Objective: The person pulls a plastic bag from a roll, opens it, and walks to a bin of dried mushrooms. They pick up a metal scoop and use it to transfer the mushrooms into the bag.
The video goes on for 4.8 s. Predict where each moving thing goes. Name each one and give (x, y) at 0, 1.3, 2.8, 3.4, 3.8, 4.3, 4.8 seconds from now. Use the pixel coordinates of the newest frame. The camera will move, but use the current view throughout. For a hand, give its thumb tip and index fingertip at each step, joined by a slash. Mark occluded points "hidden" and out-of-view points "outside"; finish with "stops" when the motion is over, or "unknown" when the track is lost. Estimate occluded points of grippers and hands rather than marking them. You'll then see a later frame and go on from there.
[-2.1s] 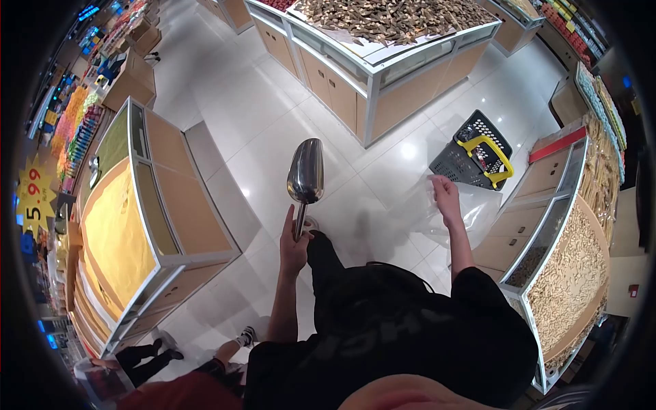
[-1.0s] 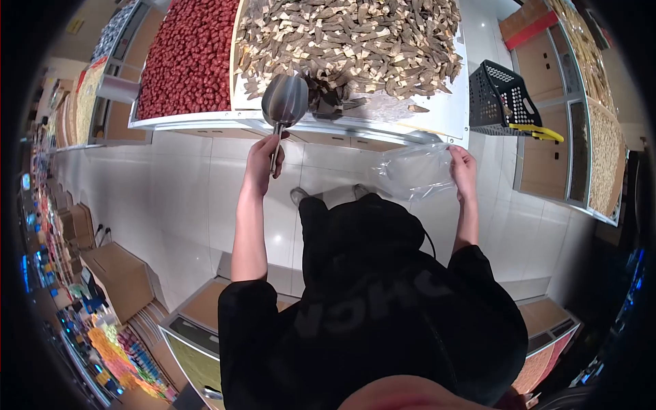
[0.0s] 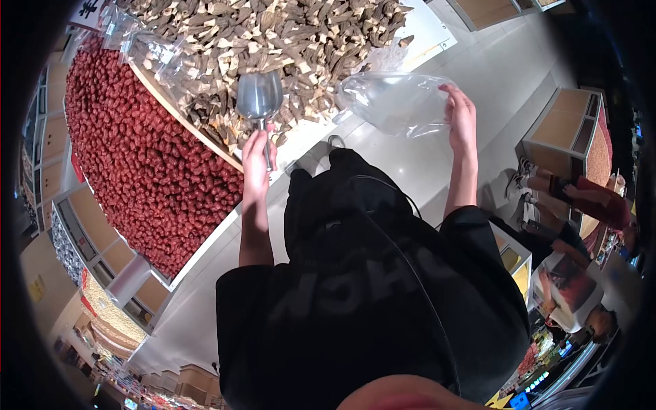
metal scoop: (260, 99) (285, 123) (253, 172) (261, 148) (255, 156) (220, 155) (188, 61)
clear plastic bag: (398, 102) (383, 117) (383, 86) (370, 95) (374, 104) (396, 107) (453, 85)
left hand: (262, 132)/(273, 127) (271, 149)/(287, 149) (247, 203)/(261, 200) (259, 177)/(271, 174) (250, 188)/(262, 181) (222, 192)/(236, 183) (178, 88)/(192, 87)
right hand: (450, 86)/(438, 88) (433, 123)/(437, 96) (412, 112)/(430, 75) (392, 124)/(410, 86) (400, 139)/(422, 103) (417, 153)/(447, 119) (471, 120)/(493, 81)

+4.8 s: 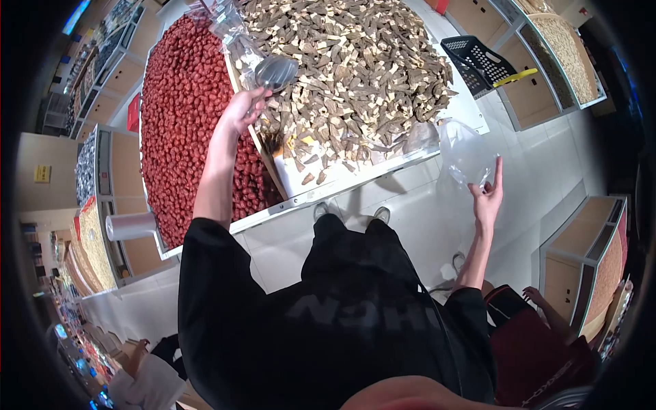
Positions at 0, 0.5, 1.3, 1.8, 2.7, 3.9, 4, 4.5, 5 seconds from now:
metal scoop: (275, 75) (286, 64) (294, 58) (296, 53) (298, 46) (294, 44) (290, 44) (349, 65) (377, 67)
clear plastic bag: (464, 156) (421, 69) (396, 59) (391, 65) (386, 64) stops
left hand: (261, 90)/(270, 95) (283, 81)/(289, 91) (294, 77)/(301, 82) (300, 66)/(307, 71) (297, 60)/(306, 64) (291, 59)/(302, 62) (284, 63)/(295, 66) (314, 71)/(320, 85) (366, 68)/(363, 74)
right hand: (474, 188)/(499, 156) (438, 88)/(452, 48) (419, 76)/(428, 33) (414, 79)/(423, 40) (407, 78)/(417, 37) (401, 76)/(410, 33) (402, 78)/(409, 35) (394, 81)/(396, 34) (378, 89)/(383, 40)

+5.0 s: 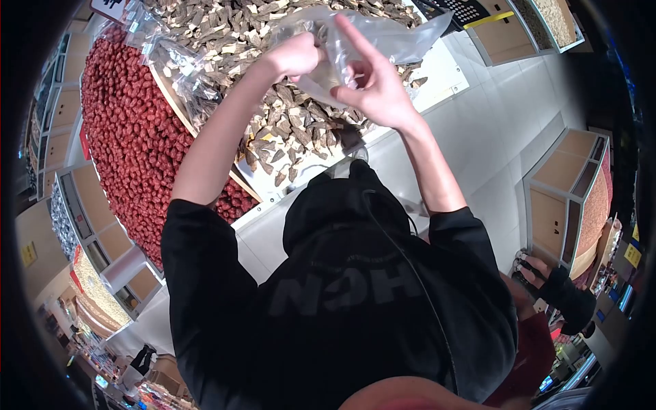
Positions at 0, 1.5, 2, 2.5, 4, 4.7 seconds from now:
metal scoop: (336, 46) (255, 60) (256, 56) (267, 40) (256, 25) (257, 59)
clear plastic bag: (354, 49) (380, 44) (383, 56) (391, 61) (390, 62) (361, 52)
left hand: (322, 51)/(319, 57) (251, 75)/(265, 79) (257, 72)/(272, 73) (252, 54)/(266, 56) (260, 34)/(269, 37) (225, 95)/(245, 101)
right hand: (345, 91)/(344, 20) (418, 57)/outside (422, 72)/(442, 10) (431, 75)/(453, 16) (426, 77)/(447, 15) (388, 60)/outside

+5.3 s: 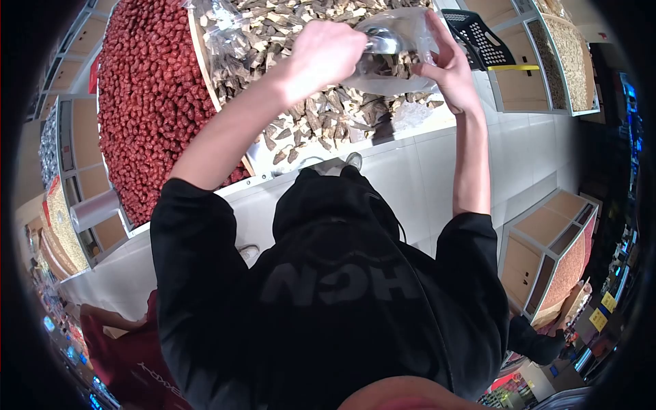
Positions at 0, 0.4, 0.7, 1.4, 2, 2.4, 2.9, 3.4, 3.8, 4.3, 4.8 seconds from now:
metal scoop: (381, 42) (279, 24) (283, 38) outside outside outside outside outside outside outside outside
clear plastic bag: (395, 51) (388, 49) (381, 49) (396, 60) (402, 61) (399, 66) (399, 67) (401, 64) (408, 65) stops
left hand: (351, 52)/(348, 47) (249, 48)/(265, 58) (268, 48)/(281, 57) (291, 14)/(296, 22) (282, 7)/(294, 9) (286, 14)/(288, 25) (290, 11)/(290, 22) (292, 8)/(304, 14) (297, 10)/(296, 20) (300, 2)/(311, 7) (289, 7)/(301, 14)
right hand: (416, 69)/(428, 13) (421, 65)/(436, 12) (417, 67)/(429, 11) (432, 82)/(450, 26) (434, 85)/(455, 29) (430, 90)/(453, 33) (431, 92)/(450, 36) (431, 90)/(449, 35) (433, 91)/(451, 37) (431, 91)/(452, 39) (425, 85)/(447, 35)

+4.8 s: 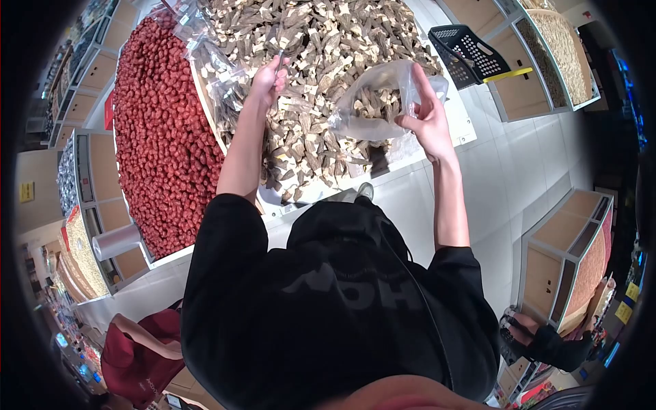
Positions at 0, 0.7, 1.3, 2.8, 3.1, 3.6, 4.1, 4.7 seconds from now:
metal scoop: (287, 43) (304, 110) (344, 111) (262, 163) (269, 141) (271, 126) (277, 115) (280, 101)
clear plastic bag: (381, 100) (371, 101) (368, 108) (376, 128) (374, 127) stops
left hand: (277, 57)/(288, 62) (266, 139)/(283, 145) (312, 141)/(314, 125) (257, 191)/(263, 194) (265, 170)/(276, 169) (270, 151)/(279, 150) (273, 135)/(282, 133) (274, 113)/(287, 112)
right hand: (400, 121)/(416, 65) (385, 114)/(392, 55) (393, 123)/(408, 65) (405, 134)/(422, 78) (402, 135)/(420, 78) (399, 138)/(414, 82) stops

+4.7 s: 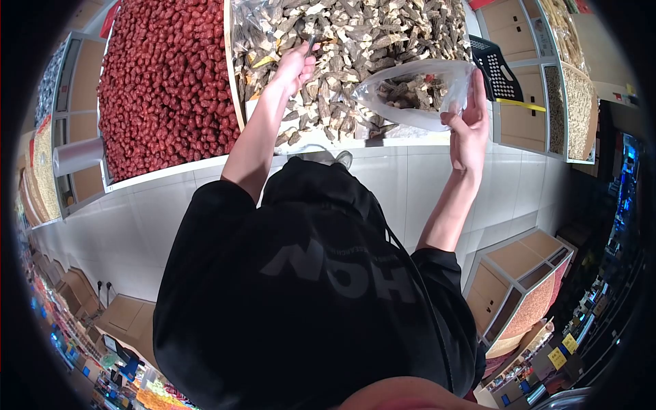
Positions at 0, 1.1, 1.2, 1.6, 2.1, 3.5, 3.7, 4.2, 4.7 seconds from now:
metal scoop: (316, 35) (300, 49) (298, 52) (335, 82) (415, 73) (251, 138) (262, 119) (262, 120) (276, 102)
clear plastic bag: (418, 93) (413, 81) (412, 80) (413, 77) (425, 81) (411, 88) (413, 88) (411, 86) (422, 90)
left hand: (305, 44)/(318, 48) (268, 69)/(290, 75) (267, 76)/(291, 82) (279, 96)/(300, 111) (382, 86)/(384, 76) (230, 174)/(238, 172) (247, 158)/(255, 157) (245, 158)/(254, 156) (260, 137)/(269, 135)
right hand: (445, 118)/(475, 72) (439, 97)/(460, 49) (437, 96)/(458, 48) (430, 96)/(452, 45) (442, 103)/(467, 52) (450, 105)/(472, 60) (450, 108)/(473, 62) (448, 101)/(472, 59) (460, 110)/(485, 66)

